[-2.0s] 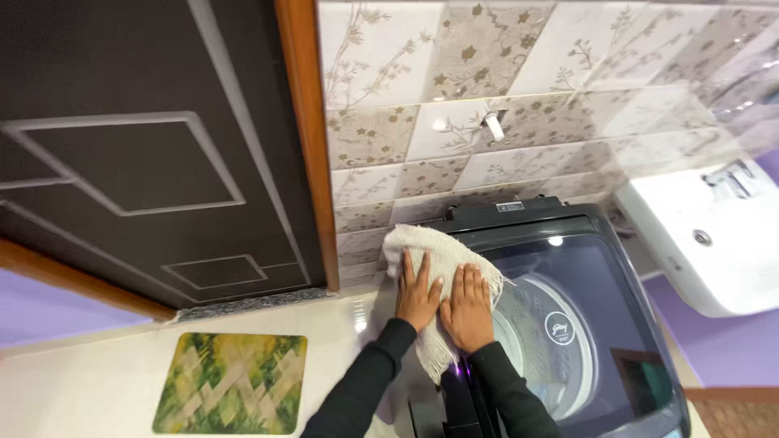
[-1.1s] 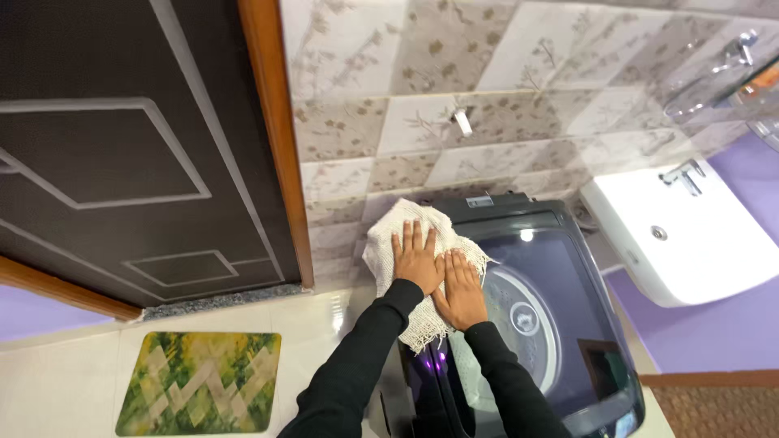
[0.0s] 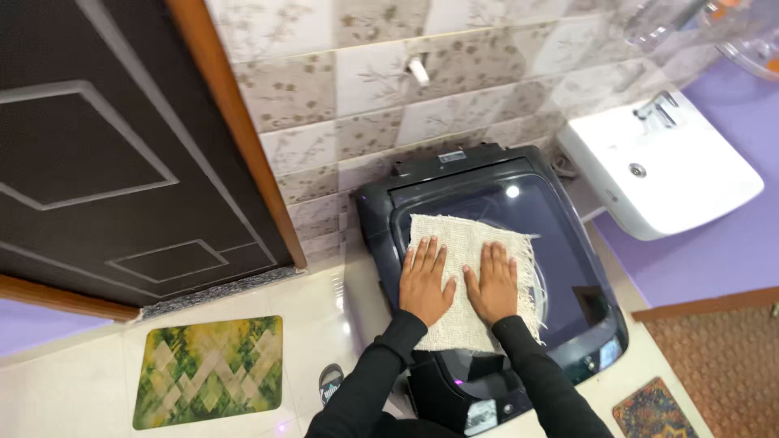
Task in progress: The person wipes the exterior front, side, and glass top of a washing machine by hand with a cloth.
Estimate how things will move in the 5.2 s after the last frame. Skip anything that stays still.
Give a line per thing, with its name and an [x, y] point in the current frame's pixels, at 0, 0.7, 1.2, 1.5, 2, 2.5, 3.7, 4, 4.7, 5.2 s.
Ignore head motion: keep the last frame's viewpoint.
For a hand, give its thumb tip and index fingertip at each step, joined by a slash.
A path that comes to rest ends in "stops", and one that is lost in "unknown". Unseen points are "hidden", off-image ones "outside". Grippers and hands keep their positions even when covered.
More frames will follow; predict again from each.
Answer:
cream woven cloth: [470, 280] [445, 274] [445, 323] [456, 350] [470, 376] [529, 365] [571, 332] [573, 324] [570, 292] [565, 295]
left hand: [453, 279]/[442, 247] [430, 274]/[412, 239] [420, 326]/[392, 306] [425, 362]/[398, 343] [459, 406]/[428, 383] [522, 403]/[518, 365] [588, 354]/[571, 314] [592, 344]/[573, 306] [594, 288]/[578, 259] [590, 309]/[565, 291]
right hand: [466, 267]/[486, 243] [445, 266]/[464, 240] [427, 315]/[440, 279] [433, 357]/[444, 315] [464, 394]/[464, 360] [528, 387]/[549, 359] [574, 327]/[591, 305] [573, 319]/[581, 292] [568, 274]/[564, 248] [567, 296]/[554, 266]

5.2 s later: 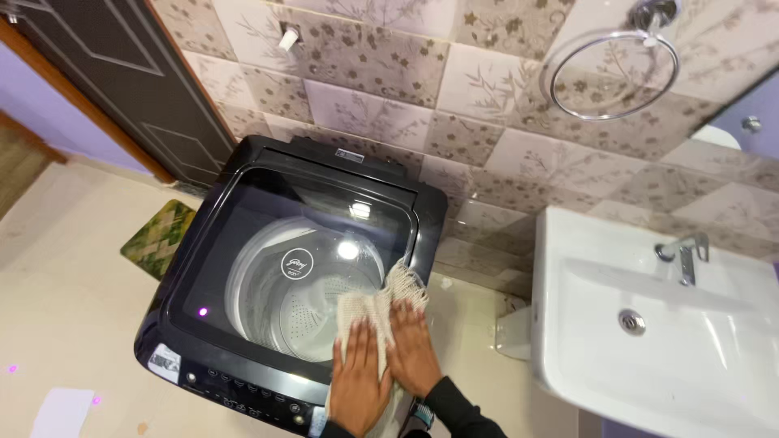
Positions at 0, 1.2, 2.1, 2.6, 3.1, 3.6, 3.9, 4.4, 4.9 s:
cream woven cloth: [379, 338] [410, 243] [407, 276] [396, 323] [378, 364] [322, 356] [305, 344] [261, 324] [239, 312]
left hand: [390, 369]/[371, 329] [421, 256]/[400, 223] [421, 294]/[407, 244] [403, 355]/[395, 294] [369, 402]/[368, 343] [310, 378]/[283, 326] [292, 368]/[255, 315] [243, 364]/[233, 288] [212, 359]/[218, 288]
right hand: [389, 346]/[396, 307] [415, 231]/[419, 202] [434, 250]/[443, 240] [431, 312]/[429, 300] [405, 358]/[433, 348] [312, 348]/[340, 315] [289, 341]/[315, 305] [241, 323]/[266, 286] [219, 314]/[240, 279]

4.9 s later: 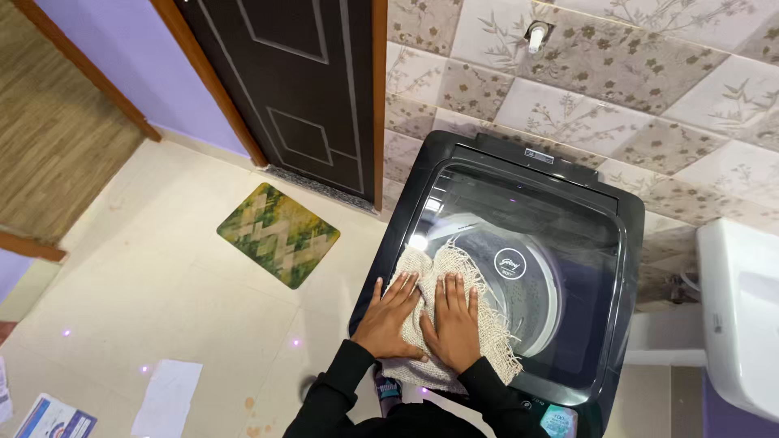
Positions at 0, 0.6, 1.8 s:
cream woven cloth: [446, 314] [421, 305] [439, 242]
left hand: [424, 359]/[417, 288] [384, 306]/[380, 269] [426, 227]/[425, 205]
right hand: [423, 314]/[442, 280] [392, 278]/[433, 259] [429, 229]/[450, 208]

